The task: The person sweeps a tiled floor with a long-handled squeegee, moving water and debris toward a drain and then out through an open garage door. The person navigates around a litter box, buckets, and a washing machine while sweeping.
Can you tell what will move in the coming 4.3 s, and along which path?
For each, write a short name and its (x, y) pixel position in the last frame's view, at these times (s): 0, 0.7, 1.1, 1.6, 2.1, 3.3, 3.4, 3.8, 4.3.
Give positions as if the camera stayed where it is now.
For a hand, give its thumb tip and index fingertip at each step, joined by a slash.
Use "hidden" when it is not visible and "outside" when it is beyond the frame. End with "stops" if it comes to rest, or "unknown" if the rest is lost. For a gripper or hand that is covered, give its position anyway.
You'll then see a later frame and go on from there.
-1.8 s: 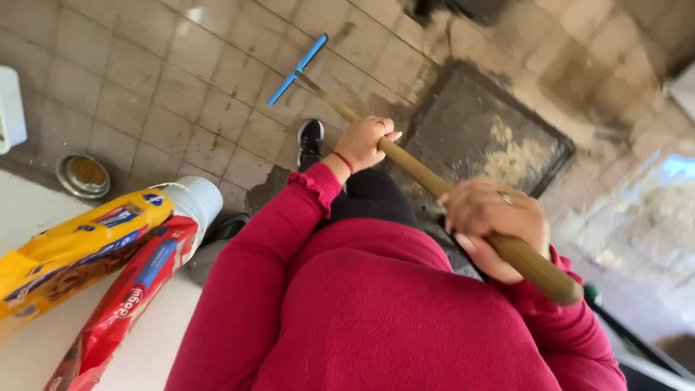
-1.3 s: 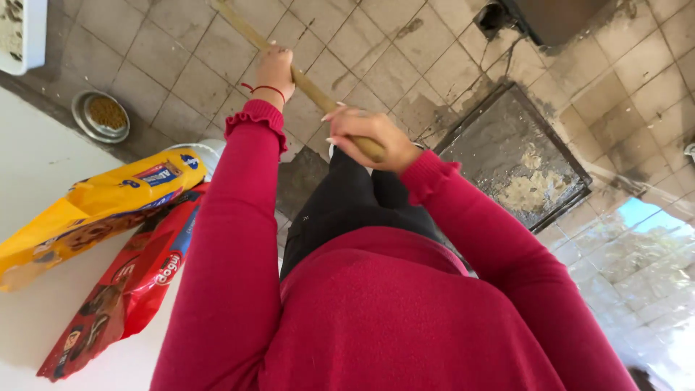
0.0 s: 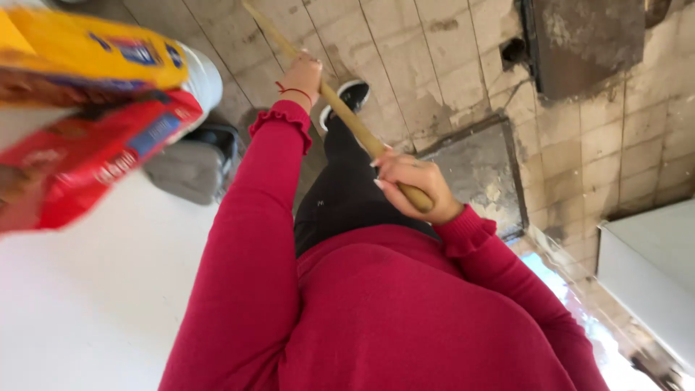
blue squeegee with long wooden handle: (295, 56) (441, 210) (401, 129) (453, 165) (558, 239) (588, 255) (587, 237) (587, 202) outside
left hand: (313, 77)/(318, 70) (473, 209)/(463, 211) (414, 124)/(418, 124) (462, 138)/(463, 141) (580, 211)/(575, 211) (591, 244)/(597, 238) (580, 221)/(590, 216) (555, 187)/(552, 184) (661, 260)/(660, 257)
right hand: (385, 186)/(388, 189) outside (532, 264)/(535, 271) (595, 284)/(601, 287) outside outside outside outside outside

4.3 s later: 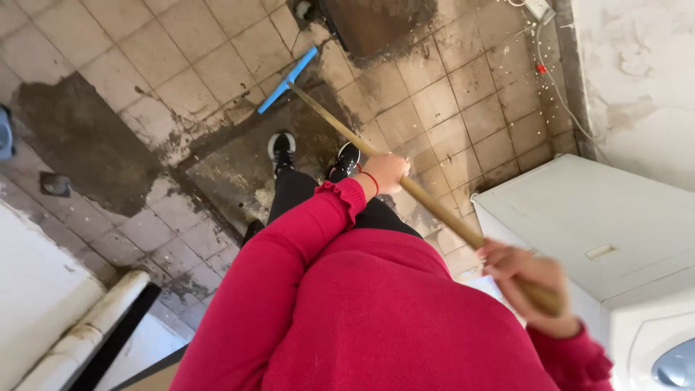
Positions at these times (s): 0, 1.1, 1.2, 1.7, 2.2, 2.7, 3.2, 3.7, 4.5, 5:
blue squeegee with long wooden handle: (369, 151) (349, 142) (344, 139) (309, 133) (407, 207) (358, 216) (404, 236) (466, 265) (477, 259) (532, 266)
left hand: (396, 177)/(399, 175) (363, 183)/(369, 178) (362, 181)/(368, 175) (323, 157)/(329, 150) (406, 223)/(415, 215) (356, 213)/(354, 210) (394, 237)/(404, 236) (454, 271)/(466, 270) (446, 260)/(450, 264) (504, 267)/(509, 271)
right hand: (484, 272)/(488, 278) (415, 258)/(410, 272) (420, 265)/(415, 279) (386, 239)/(387, 250) (485, 343)/(481, 358) (447, 322)/(444, 329) (492, 346)/(488, 353) outside (550, 386)/outside outside

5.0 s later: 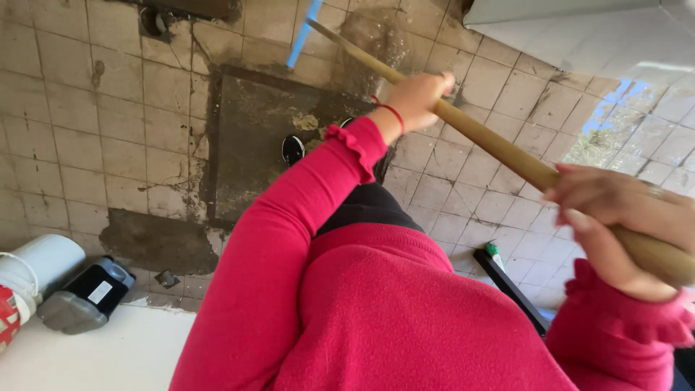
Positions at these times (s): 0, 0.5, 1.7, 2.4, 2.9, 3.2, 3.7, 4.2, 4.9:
blue squeegee with long wooden handle: (402, 81) (354, 21) (377, 106) (343, 90) (296, 16) outside (253, 8) outside (240, 38)
left hand: (432, 101)/(438, 100) (362, 54)/(369, 45) (436, 121)/(418, 122) (388, 94)/(380, 107) (367, 48)/(359, 62) (352, 9)/(342, 19) (327, 53)/(314, 62) (354, 45)/(346, 55) (310, 62)/(298, 76)
right hand: (568, 216)/(576, 243) (377, 153)/(375, 155) (476, 265)/(495, 280) (429, 211)/(442, 228) (363, 163)/(380, 190) (292, 107)/(311, 129) (235, 158)/(275, 172) (289, 160)/(318, 177) (227, 209)/(258, 212)

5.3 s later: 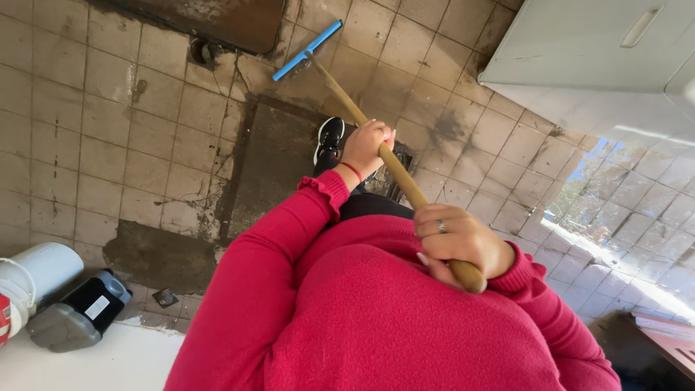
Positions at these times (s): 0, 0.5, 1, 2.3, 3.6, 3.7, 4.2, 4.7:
blue squeegee with long wooden handle: (364, 122) (373, 87) (385, 110) (386, 118) (371, 141) (383, 136) (417, 111) (462, 39)
left hand: (393, 134)/(382, 145) (393, 107)/(383, 114) (405, 124)/(394, 131) (423, 137)/(405, 139) (402, 168)/(400, 169) (415, 159)/(408, 162) (417, 148)/(417, 149) (453, 87)/(444, 88)
right hand: (416, 256)/(433, 262) (394, 225)/(411, 228) (417, 245)/(431, 250) (458, 264)/(473, 272) (502, 251)/(509, 273) (517, 262)/(528, 282) (525, 223)/(536, 240) (521, 162)/(525, 173)

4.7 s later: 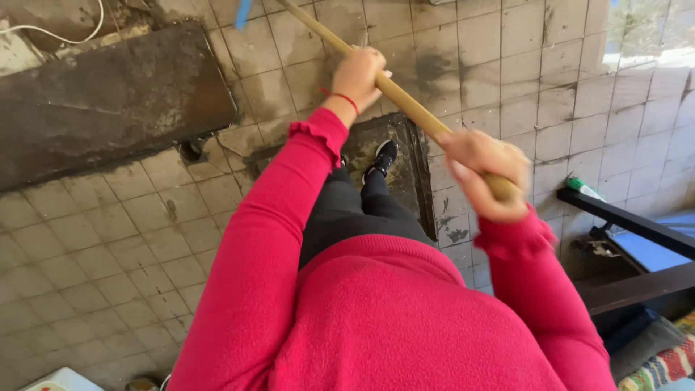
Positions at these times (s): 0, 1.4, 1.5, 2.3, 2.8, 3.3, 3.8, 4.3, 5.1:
blue squeegee with long wooden handle: (350, 52) (458, 43) (465, 69) outside (472, 50) (493, 142) (479, 91) (508, 165) (407, 143)
left hand: (386, 71)/(377, 78) (445, 75)/(443, 80) (452, 109)/(448, 107) (467, 4)/outside (447, 76)/(446, 78) (474, 174)/(472, 167) (455, 119)/(451, 118) (483, 200)/(484, 193) (391, 144)/(389, 145)
right hand: (455, 170)/(464, 182) (511, 149)/(517, 161) (538, 189)/(542, 204) (513, 41)/(527, 43) (534, 151)/(531, 163) (578, 272)/(574, 286) (534, 203)/(525, 217) (600, 289)/(586, 306) (553, 181)/(558, 195)

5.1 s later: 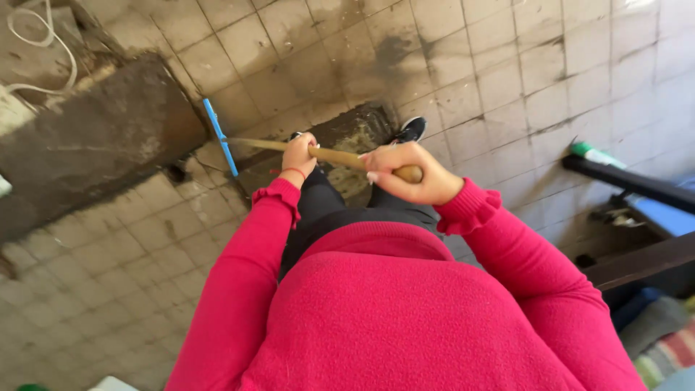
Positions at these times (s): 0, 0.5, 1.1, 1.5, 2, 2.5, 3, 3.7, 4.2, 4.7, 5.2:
blue squeegee with long wooden handle: (291, 148) (518, 28) outside (499, 38) (272, 109) (412, 49) (423, 51) (419, 67) (526, 84) (446, 57) (536, 133)
left hand: (317, 147)/(314, 148) (539, 31)/(539, 32) outside (499, 58)/(504, 51) (300, 117)/(304, 110) (455, 50)/(466, 43) (460, 59)/(464, 58) (426, 98)/(432, 97) (536, 124)/(523, 125) (427, 103)/(431, 101) (499, 174)/(505, 175)
right hand: (376, 174)/(393, 187) outside outside outside (366, 118)/(385, 130) (664, 5)/(691, 42) outside (571, 140)/(569, 166) outside (579, 162)/(577, 184) outside

